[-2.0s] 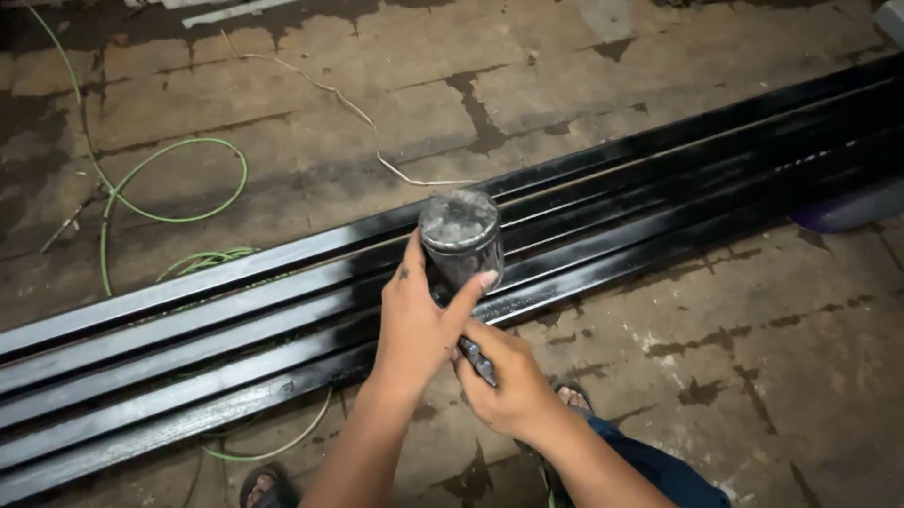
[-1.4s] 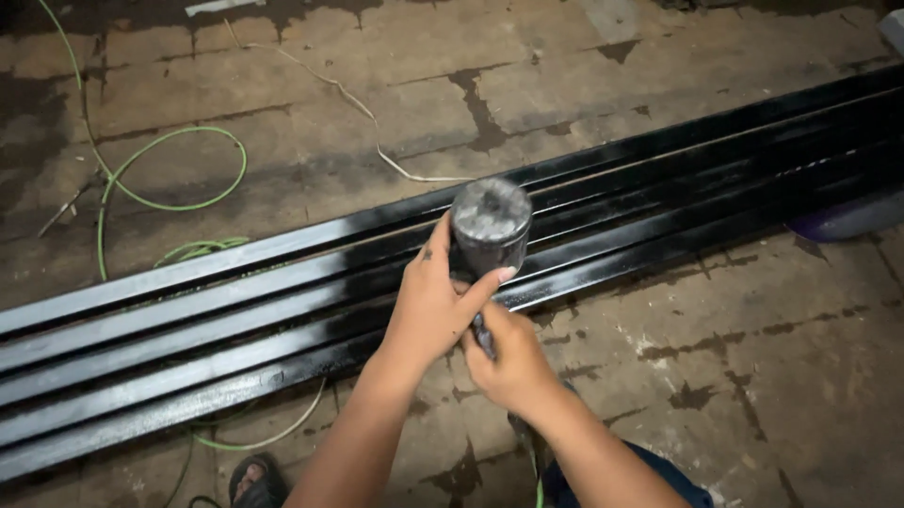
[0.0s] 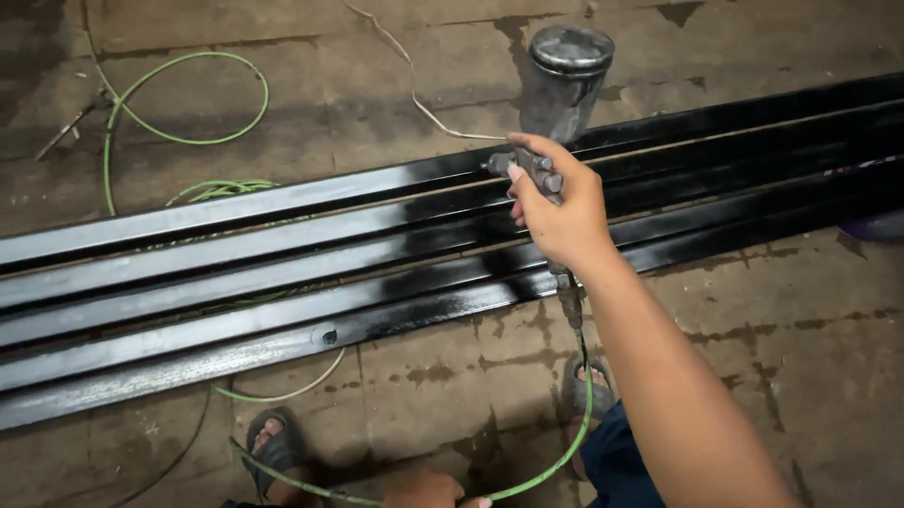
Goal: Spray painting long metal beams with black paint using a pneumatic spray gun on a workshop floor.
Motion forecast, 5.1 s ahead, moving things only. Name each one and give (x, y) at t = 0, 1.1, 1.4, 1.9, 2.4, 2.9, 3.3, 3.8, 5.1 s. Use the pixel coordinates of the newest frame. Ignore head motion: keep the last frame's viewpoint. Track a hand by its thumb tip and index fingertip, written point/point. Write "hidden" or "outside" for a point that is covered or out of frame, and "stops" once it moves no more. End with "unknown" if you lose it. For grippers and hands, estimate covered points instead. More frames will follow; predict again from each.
metal spray gun with paint cup: (548, 144) (530, 148) (573, 144) (654, 133) (680, 121) (615, 125) (535, 129) (447, 136) (430, 147)
green air hose: (497, 495) (494, 493) (500, 487) (506, 477) (497, 476) (503, 480) (498, 487) (497, 488) (495, 495)
left hand: (497, 502)/outside (493, 497)/outside (496, 493)/(447, 507) (509, 481)/(463, 499) (515, 481)/(475, 504) (508, 485)/(462, 507) (505, 493)/outside (500, 497)/outside (501, 504)/outside
right hand: (515, 168)/(506, 142) (497, 166)/(489, 140) (542, 160)/(536, 133) (621, 145)/(621, 119) (647, 131)/(646, 109) (581, 136)/(575, 111) (507, 146)/(497, 121) (426, 153)/(409, 126) (411, 165)/(395, 137)

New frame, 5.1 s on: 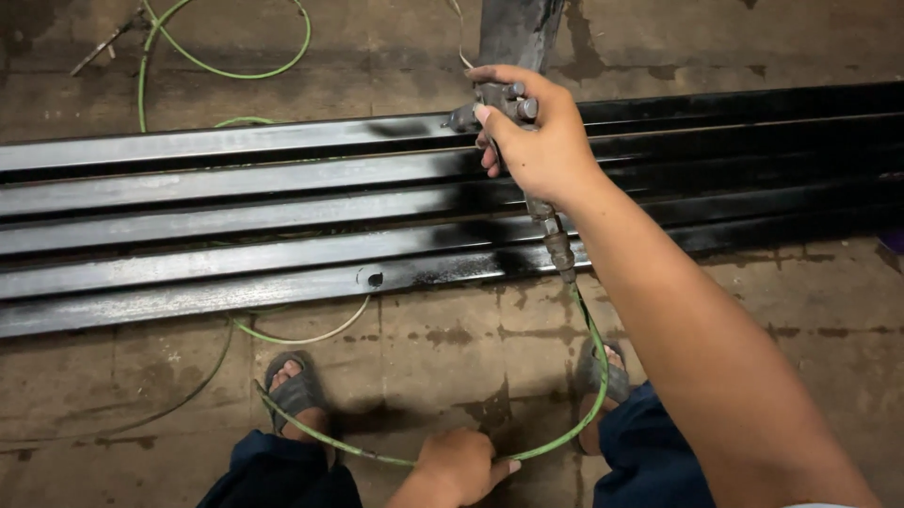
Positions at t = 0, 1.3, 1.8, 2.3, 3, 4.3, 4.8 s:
metal spray gun with paint cup: (507, 93) (581, 159) (510, 158) (455, 167) (600, 145) (603, 121) (520, 127)
green air hose: (516, 457) (503, 458) (493, 443) (490, 432) (498, 437) (494, 456) (497, 459)
left hand: (521, 466)/(475, 490) (512, 474)/(478, 495) (509, 451)/(474, 466) (496, 447)/(469, 471) (509, 444)/(474, 469) (486, 460)/(472, 463) (501, 468)/(477, 465)
right hand: (485, 110)/(470, 79) (545, 166)/(543, 134) (477, 173)/(473, 138) (424, 187)/(417, 153) (567, 156)/(573, 120) (570, 132)/(571, 100) (490, 144)/(481, 109)

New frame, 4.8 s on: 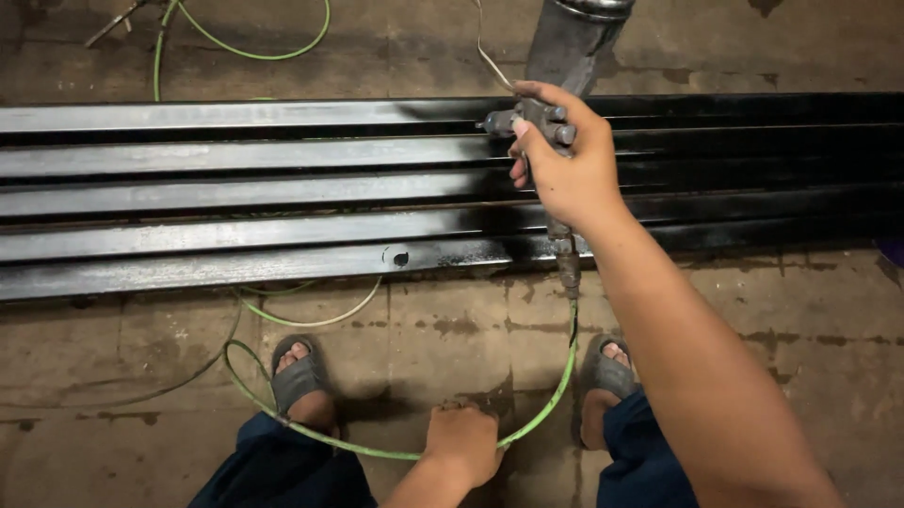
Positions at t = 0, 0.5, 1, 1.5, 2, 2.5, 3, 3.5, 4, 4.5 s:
metal spray gun with paint cup: (551, 109) (492, 97) (466, 91) (521, 93) (578, 101) (598, 95) (528, 93) (476, 87) (472, 85) (530, 85)
green air hose: (503, 443) (506, 436) (507, 429) (509, 431) (512, 436) (517, 429) stops
left hand: (507, 452)/(483, 449) (513, 446)/(481, 460) (491, 445)/(485, 450) (502, 441)/(487, 462) (521, 443)/(489, 456) (518, 435)/(496, 443) (510, 436)/(498, 419) (499, 444)/(495, 434) (497, 445)/(491, 447) (509, 434)/(495, 427)
right hand: (520, 124)/(513, 89) (465, 113)/(457, 80) (440, 107)/(428, 75) (491, 109)/(482, 78) (549, 116)/(546, 84) (569, 101)/(564, 69) (499, 103)/(492, 71) (449, 97)/(440, 64) (447, 93)/(436, 61) (503, 93)/(497, 61)

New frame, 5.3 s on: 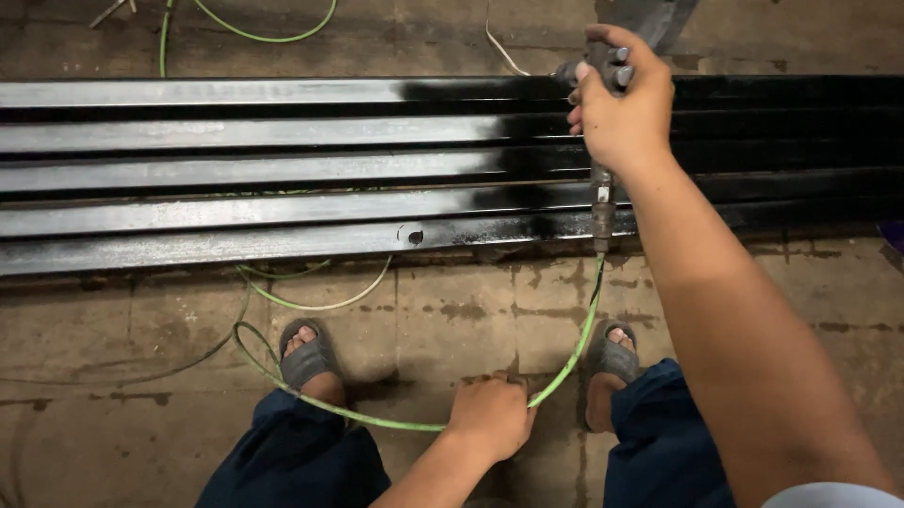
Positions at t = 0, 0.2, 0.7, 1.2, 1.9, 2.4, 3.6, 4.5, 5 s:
metal spray gun with paint cup: (613, 59) (595, 62) (550, 58) (506, 57) (483, 54) (530, 53) (562, 72) (495, 77) (544, 80)
left hand: (534, 410)/(514, 417) (533, 413)/(517, 417) (529, 412)/(514, 413) (529, 417)/(513, 422) (526, 416)/(508, 418) (528, 417)/(511, 420) (526, 412)/(513, 420) (511, 431)/(508, 418) (509, 438)/(507, 421)
right hand: (586, 68)/(585, 35) (568, 72)/(565, 39) (524, 69)/(519, 35) (482, 66)/(469, 33) (457, 60)/(450, 27) (503, 63)/(496, 29) (535, 82)/(529, 50) (471, 89)/(458, 56) (517, 95)/(509, 62)

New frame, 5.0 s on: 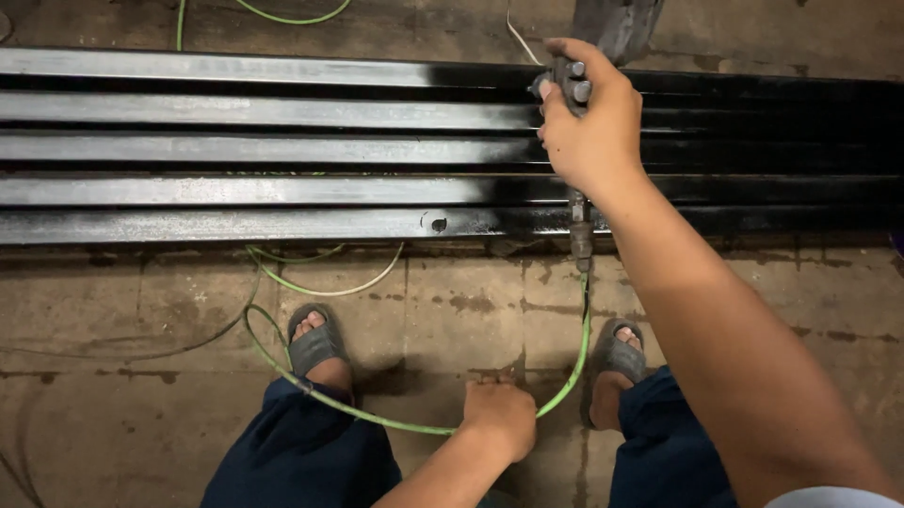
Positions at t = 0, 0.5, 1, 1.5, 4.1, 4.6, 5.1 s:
metal spray gun with paint cup: (579, 71) (533, 83) (652, 217) (717, 290) (594, 145) (561, 216) (544, 229)
green air hose: (541, 412) (538, 415) (430, 500) outside (441, 430) outside (322, 507)
left hand: (521, 431)/(517, 414) (532, 431)/(513, 429) (625, 412)/(592, 335) (648, 454)/(625, 415) unknown
right hand: (550, 85)/(544, 52) (501, 106)/(505, 54) (612, 272)/(631, 214) (657, 404)/(719, 364) (533, 192)/(513, 205) (497, 247)/(484, 260) (477, 258)/(482, 245)

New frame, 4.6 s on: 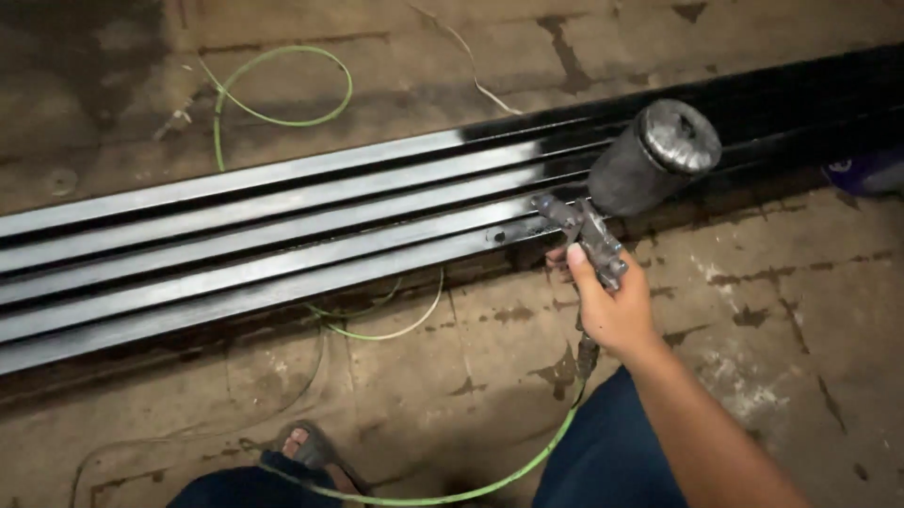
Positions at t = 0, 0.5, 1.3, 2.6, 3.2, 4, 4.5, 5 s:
metal spray gun with paint cup: (605, 212) (585, 228) (537, 198) (638, 253) (580, 261) (574, 283) (608, 279) (585, 277)
green air hose: (459, 497) (477, 493) (444, 449) (459, 494) (464, 504) (449, 505) (454, 491) outside
right hand: (567, 243)/(557, 256) (542, 262)/(541, 253) (514, 226)/(525, 209) (603, 278)/(605, 283) (555, 296)/(558, 301) (552, 313)/(546, 333) (568, 315)/(581, 314) (547, 324)/(555, 331)

